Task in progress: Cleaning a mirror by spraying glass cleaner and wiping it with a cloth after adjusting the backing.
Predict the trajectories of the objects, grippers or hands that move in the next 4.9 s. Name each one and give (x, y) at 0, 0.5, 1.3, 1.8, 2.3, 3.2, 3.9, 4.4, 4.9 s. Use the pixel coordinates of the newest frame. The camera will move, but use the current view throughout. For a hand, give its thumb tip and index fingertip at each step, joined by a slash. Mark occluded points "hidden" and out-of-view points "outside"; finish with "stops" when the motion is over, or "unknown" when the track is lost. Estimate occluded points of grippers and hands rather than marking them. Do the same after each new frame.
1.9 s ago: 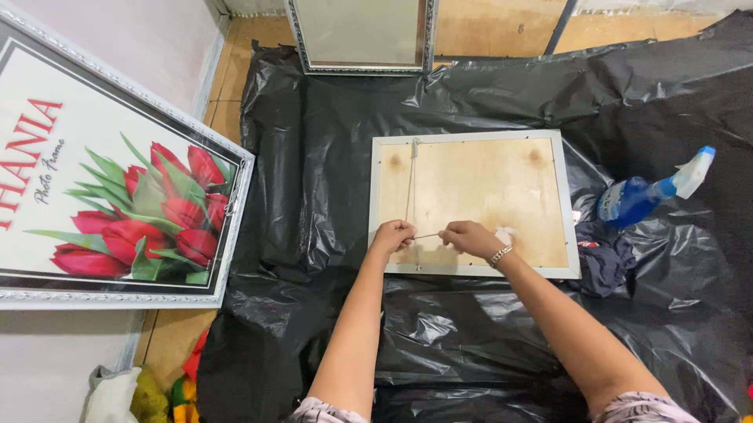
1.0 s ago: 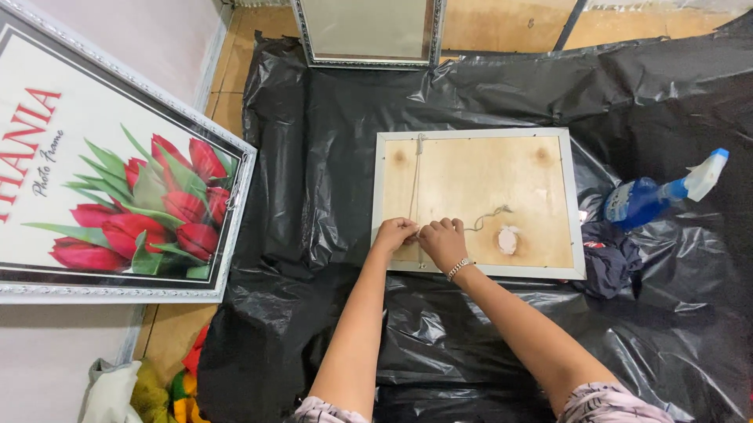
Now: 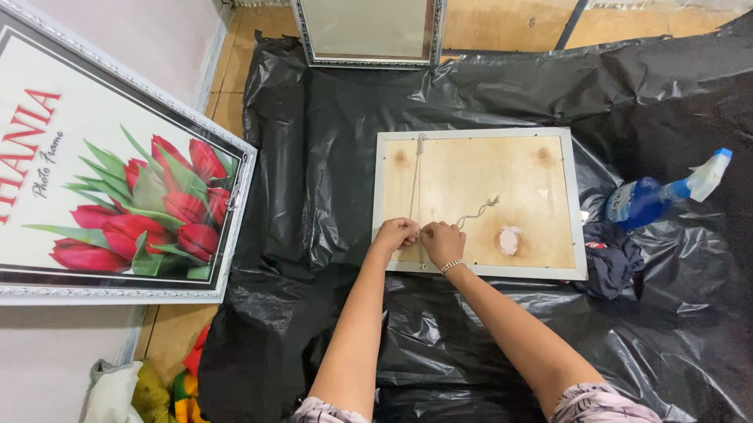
right hand: (422, 236)/(424, 235) (419, 238)/(422, 243) (419, 239)/(425, 242) (420, 242)/(420, 252) (424, 240)/(425, 246) (422, 237)/(424, 233) (420, 235)/(423, 236) (419, 237)/(418, 241) (414, 241)/(417, 245)

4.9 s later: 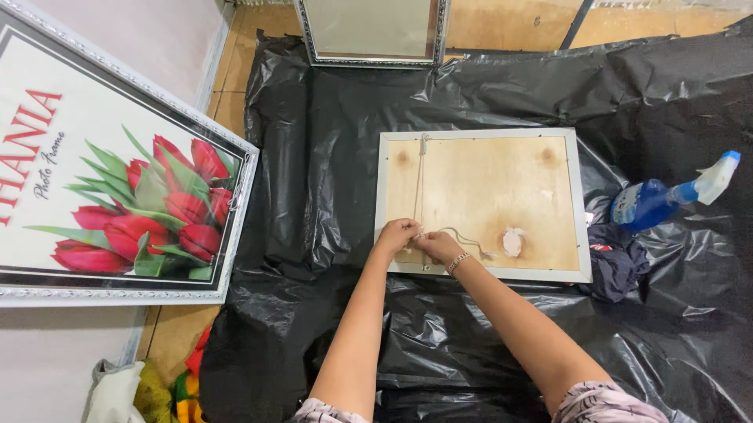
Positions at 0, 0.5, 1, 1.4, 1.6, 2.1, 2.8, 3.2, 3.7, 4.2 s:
right hand: (416, 241)/(419, 246) (420, 244)/(428, 245) (419, 257)/(417, 264) (442, 231)/(443, 242) (455, 224)/(465, 230) (424, 238)/(426, 235) (420, 243)/(420, 244) stops

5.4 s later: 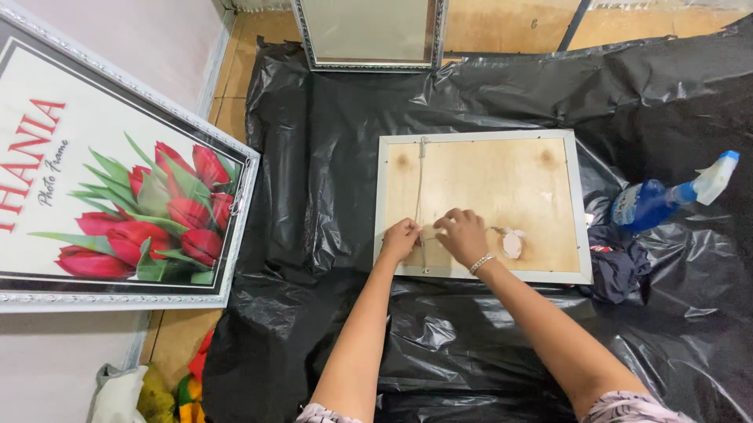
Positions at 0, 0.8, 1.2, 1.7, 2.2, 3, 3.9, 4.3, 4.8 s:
right hand: (440, 236)/(438, 227) (425, 243)/(427, 243) (422, 246)/(423, 252) (413, 253)/(419, 254) (421, 250)/(429, 251) (426, 242)/(426, 245) (426, 241)/(429, 241) (423, 246)/(429, 246) (424, 248)/(422, 254)

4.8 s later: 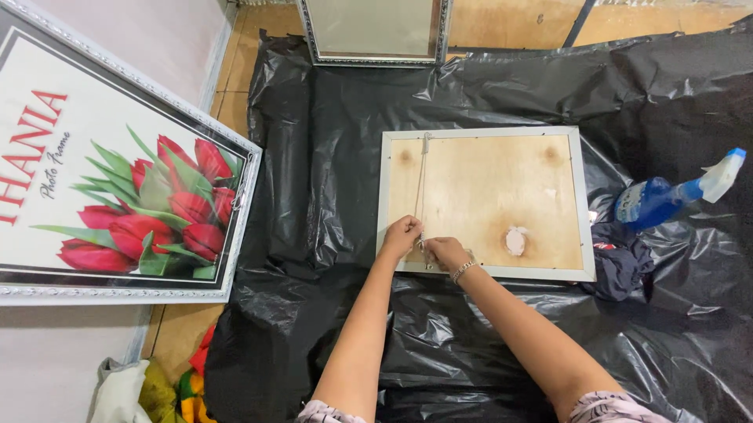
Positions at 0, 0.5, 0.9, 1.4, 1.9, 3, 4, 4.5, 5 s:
right hand: (427, 245)/(425, 252) (424, 249)/(427, 250) (426, 251)/(433, 251) (418, 251)/(422, 255) (436, 234)/(443, 242) (428, 246)/(428, 245) (419, 249)/(426, 251) (422, 249)/(423, 251) (422, 247)/(424, 260)

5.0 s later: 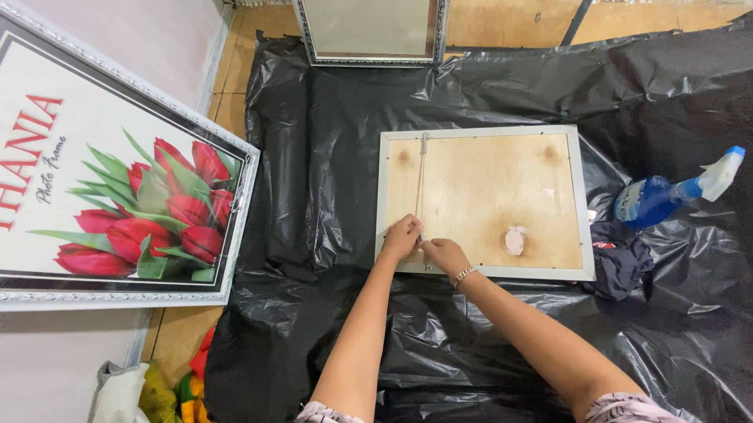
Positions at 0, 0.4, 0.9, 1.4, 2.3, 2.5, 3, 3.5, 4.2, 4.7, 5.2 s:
right hand: (421, 246)/(423, 259) (431, 239)/(431, 246) (436, 243)/(442, 234) (425, 249)/(430, 248) (428, 245)/(431, 242) (428, 246)/(427, 243) (421, 249)/(421, 250) (421, 251)/(425, 251) (428, 254)/(434, 261) (444, 241)/(451, 244) (427, 246)/(428, 240)

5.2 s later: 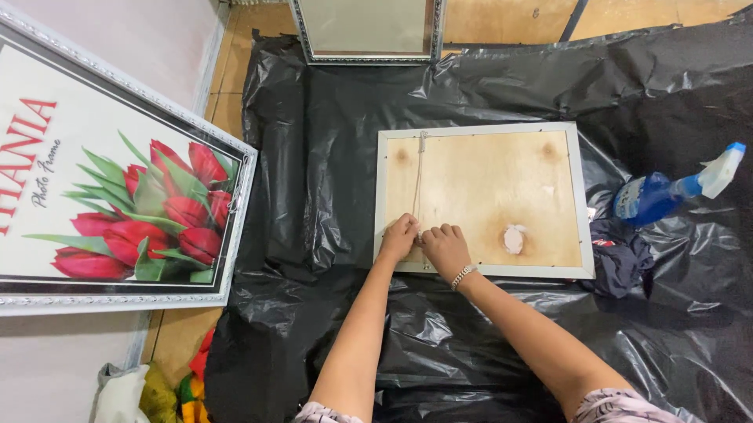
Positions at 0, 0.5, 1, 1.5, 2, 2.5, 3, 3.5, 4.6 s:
right hand: (427, 245)/(428, 240) (429, 249)/(433, 245) (426, 246)/(426, 244) (420, 250)/(422, 256) (423, 251)/(426, 254) (423, 248)/(426, 250) (437, 243)/(446, 251) (425, 252)/(432, 248) (425, 246)/(421, 246)

